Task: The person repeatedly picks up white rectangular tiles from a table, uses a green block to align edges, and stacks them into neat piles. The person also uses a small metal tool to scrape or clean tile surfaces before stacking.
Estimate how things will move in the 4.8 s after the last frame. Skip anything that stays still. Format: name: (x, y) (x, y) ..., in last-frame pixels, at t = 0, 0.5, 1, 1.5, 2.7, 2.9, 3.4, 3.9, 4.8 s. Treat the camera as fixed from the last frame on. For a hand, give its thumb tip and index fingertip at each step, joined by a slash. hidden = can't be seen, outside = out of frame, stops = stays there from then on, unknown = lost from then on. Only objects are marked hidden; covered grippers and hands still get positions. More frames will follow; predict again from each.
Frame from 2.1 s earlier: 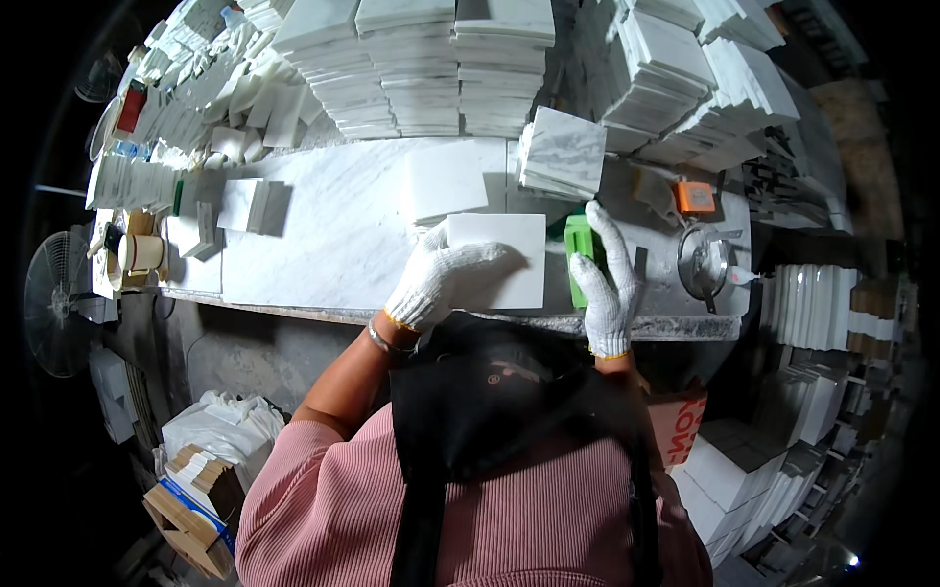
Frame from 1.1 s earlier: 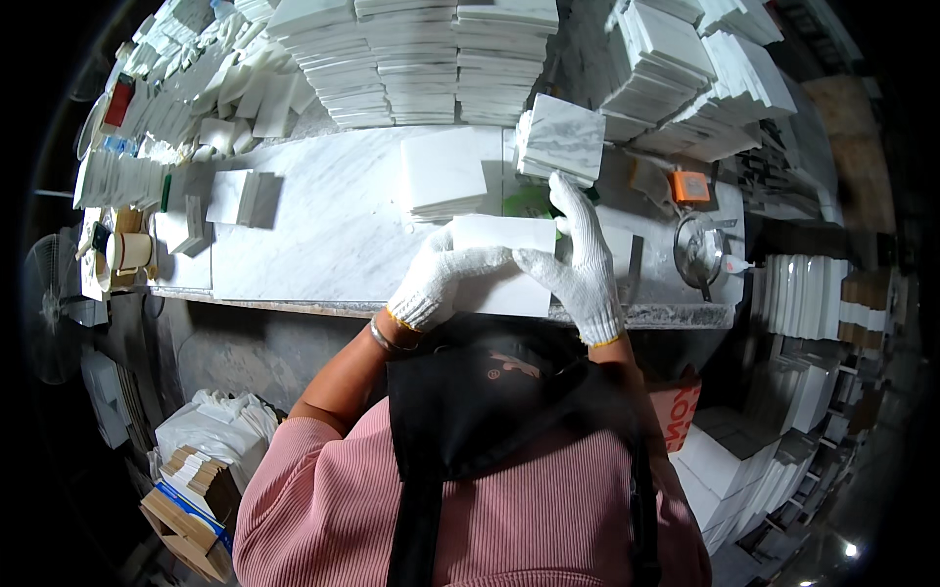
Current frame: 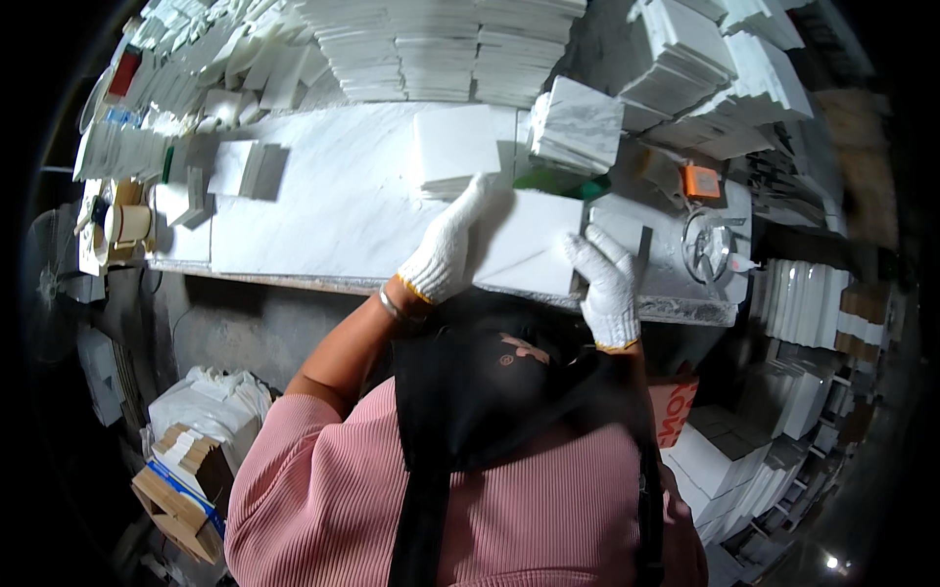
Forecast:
white marble tile with a thin vein: (529, 242) (541, 231) (545, 217) (476, 167) (462, 135) stops
plain white marble tile: (624, 235) (624, 235) (624, 235) (624, 235) (624, 235) (634, 233) (609, 258) (611, 280) (610, 302)
left hand: (474, 175)/(504, 183) (485, 187)/(523, 196) (466, 238)/(484, 233) (441, 180)/(456, 175) (442, 245)/(441, 224) (474, 248)/(477, 231) (518, 196)/(544, 194) (497, 181)/(572, 200) (540, 207)/(576, 224)
right hand: (573, 240)/(562, 233) (592, 237)/(587, 220) (592, 220)/(586, 210) (543, 164)/(530, 156) (572, 255)/(624, 218) (591, 252)/(633, 227) (571, 280)/(624, 227) (552, 291)/(615, 233) (622, 262)/(614, 237)

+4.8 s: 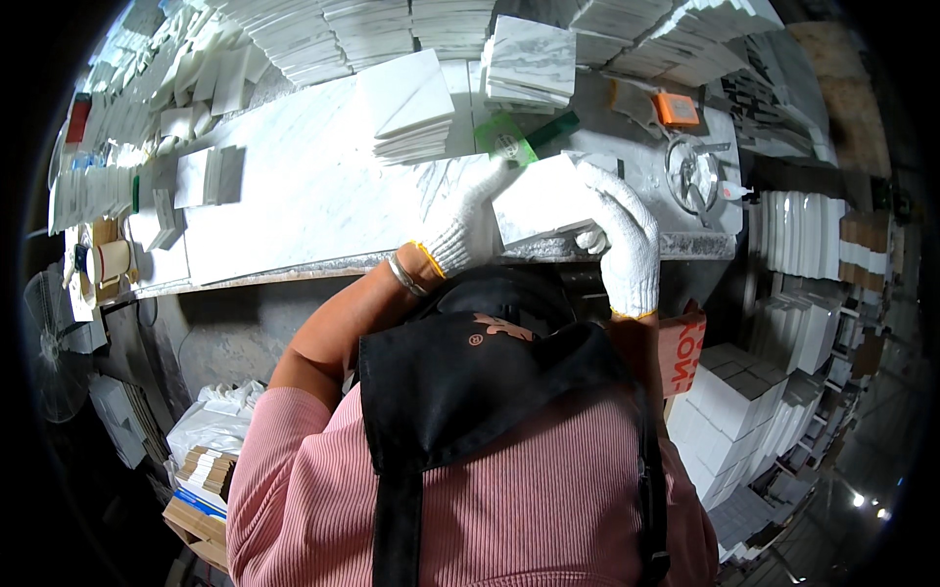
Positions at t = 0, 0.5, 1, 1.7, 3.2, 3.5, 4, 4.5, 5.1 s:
plain white marble tile: (540, 200) (551, 207) (568, 197) (571, 184) (537, 215) (530, 210) (526, 210) (535, 225) (598, 216)
left hand: (500, 150)/(544, 163) (522, 171)/(551, 198) (526, 167)/(551, 181) (555, 218)/(567, 192) (470, 128)/(538, 143) (450, 121)/(537, 130) (452, 124)/(531, 130) (506, 161)/(543, 151) (602, 216)/(602, 197)
right hand: (600, 195)/(587, 170) (599, 215)/(590, 178) (605, 230)/(601, 171) (592, 219)/(604, 175) (587, 238)/(578, 215) (593, 240)/(602, 179) (595, 247)/(610, 185) (567, 247)/(566, 219) (649, 213)/(629, 206)

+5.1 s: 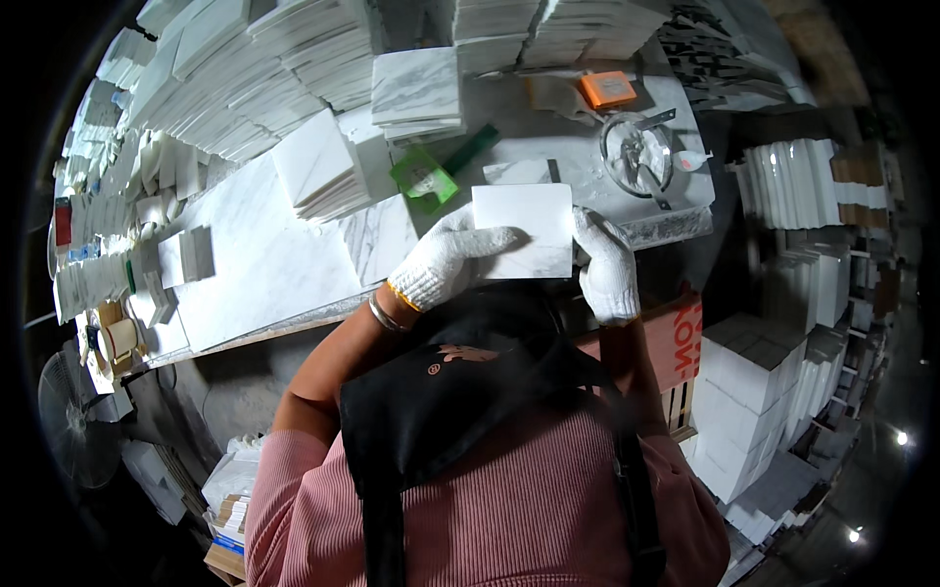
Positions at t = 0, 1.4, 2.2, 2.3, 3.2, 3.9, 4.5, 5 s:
plain white marble tile: (523, 230) (590, 167) (584, 166) (591, 164) (607, 172) (616, 167) (604, 177) (595, 175)
left hand: (512, 234)/(523, 209) (583, 169)/(591, 165) (578, 175)/(578, 161) (585, 167)/(586, 159) (600, 182)/(600, 162) (605, 180)/(601, 160) (603, 175)/(598, 161) (590, 168)/(587, 159)
right hand: (581, 213)/(562, 209) (663, 188)/(656, 176) (667, 183)/(657, 172) (672, 182)/(662, 171) (660, 193)/(660, 181) (669, 190)/(669, 177) (665, 190)/(663, 174) (655, 186)/(647, 172)

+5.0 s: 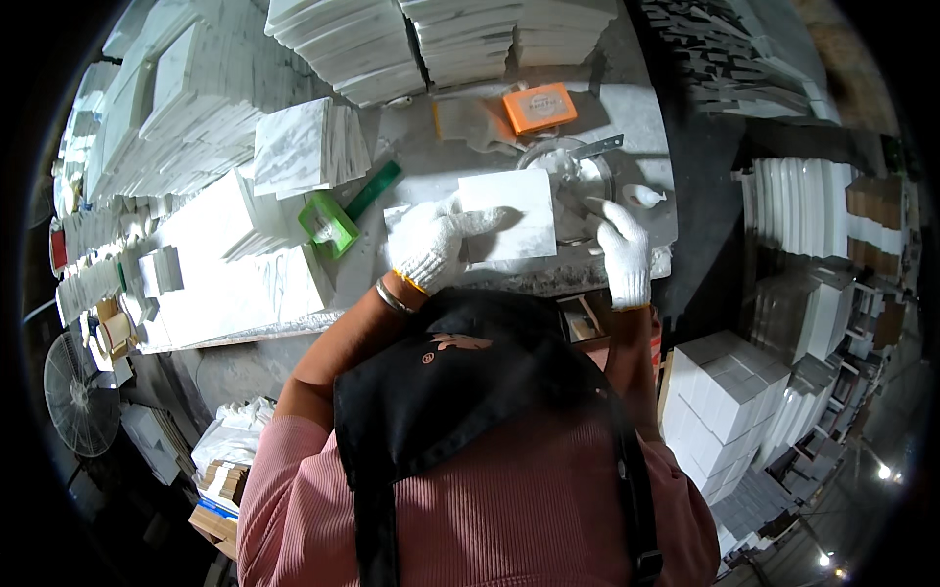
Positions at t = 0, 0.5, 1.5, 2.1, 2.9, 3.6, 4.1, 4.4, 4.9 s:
plain white marble tile: (507, 216) (510, 211) (509, 210) (509, 208) (506, 204) (517, 247) (502, 265) (503, 271) (488, 264)
left hand: (496, 212)/(504, 195) (485, 199)/(498, 193) (468, 188)/(490, 186) (464, 183)/(491, 184) (431, 167)/(475, 187) (519, 241)/(510, 223) (497, 259)/(503, 236) (498, 262)/(516, 238) (494, 250)/(506, 233)
right hand: (598, 221)/(593, 201) (612, 234)/(606, 213) (609, 234)/(603, 215) (614, 231)/(605, 215) (601, 225)/(599, 207) (543, 234)/(548, 233) (530, 263)/(520, 253) (529, 267)/(516, 261) (551, 237)/(542, 223)

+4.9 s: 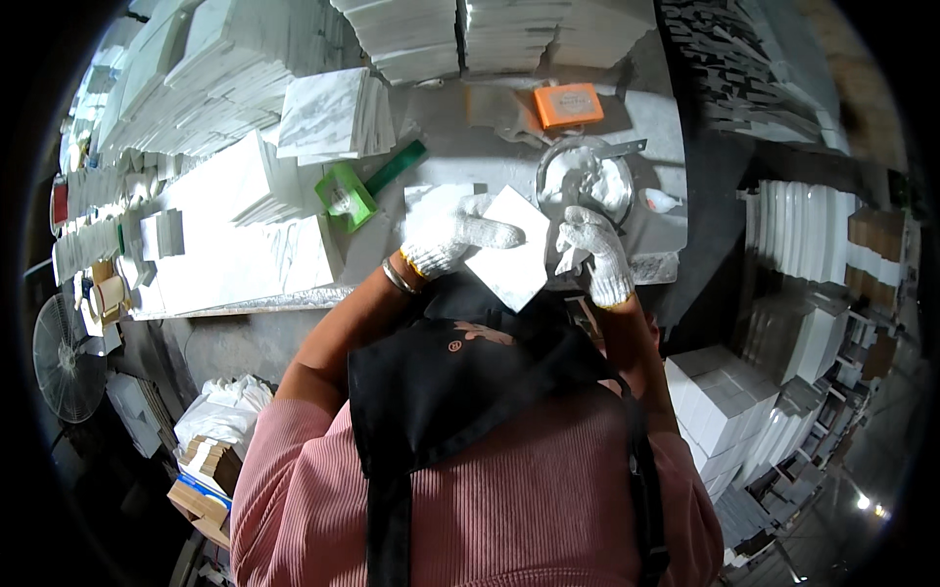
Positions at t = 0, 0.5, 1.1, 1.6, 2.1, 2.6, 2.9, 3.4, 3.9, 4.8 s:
plain white marble tile: (508, 249) (486, 236) (412, 253) (276, 286) (187, 370) (174, 373) (173, 343) (132, 276) (134, 266) (140, 249)
left hand: (516, 237)/(527, 222) (485, 217)/(499, 202) (398, 223)/(421, 209) (272, 284)/(276, 271) (195, 380)/(193, 368) (185, 372)/(171, 363) (172, 348)/(172, 339) (131, 282)/(134, 271) (154, 263)/(127, 256) (158, 240)/(133, 237)
right hand: (570, 231)/(560, 217) (573, 203)/(563, 198) (461, 225)/(438, 203) (292, 272)/(278, 243) (232, 332)/(220, 312) (253, 299)/(240, 284) (242, 281)/(235, 270) (247, 268)/(252, 260) stops

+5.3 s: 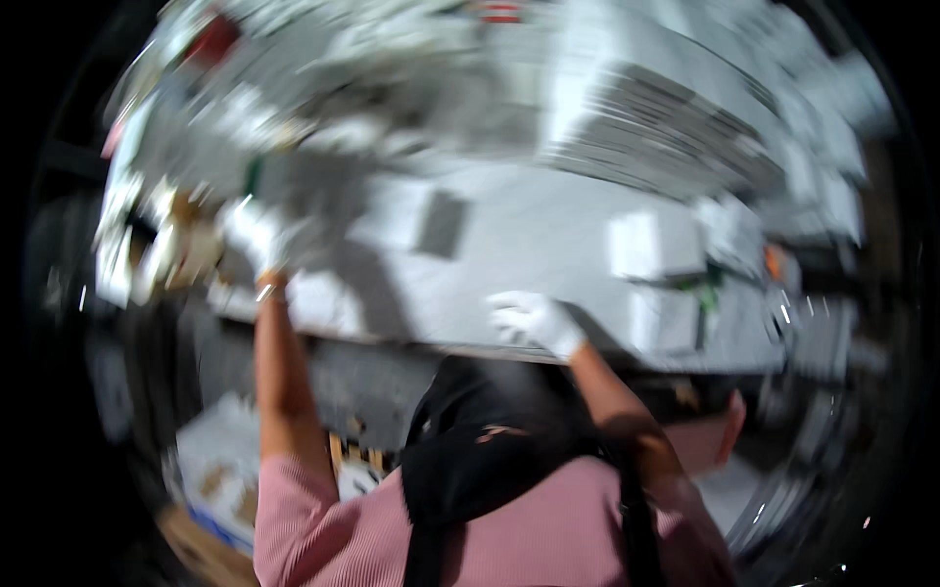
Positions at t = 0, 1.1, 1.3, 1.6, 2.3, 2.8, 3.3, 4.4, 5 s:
grey-veined marble tile: hidden (711, 306) (709, 304) (720, 307) (746, 319) (762, 325) (762, 325) (759, 316) (773, 321)
left hand: (289, 225)/(260, 211) (688, 358)/(678, 337) (705, 330)/(699, 314) (698, 314)/(682, 300) (749, 323)/(740, 300) (763, 328)/(751, 298) (775, 331)/(761, 303) (755, 315)/(752, 308) (755, 314)/(754, 311)
right hand: (500, 316)/(488, 305) (723, 320)/(730, 307) (719, 314)/(725, 301) (736, 310)/(726, 302) (768, 305)/(773, 288) (789, 297)/(788, 284) (775, 318)/(760, 306) (760, 345)/(759, 315) (786, 331)/(791, 307)

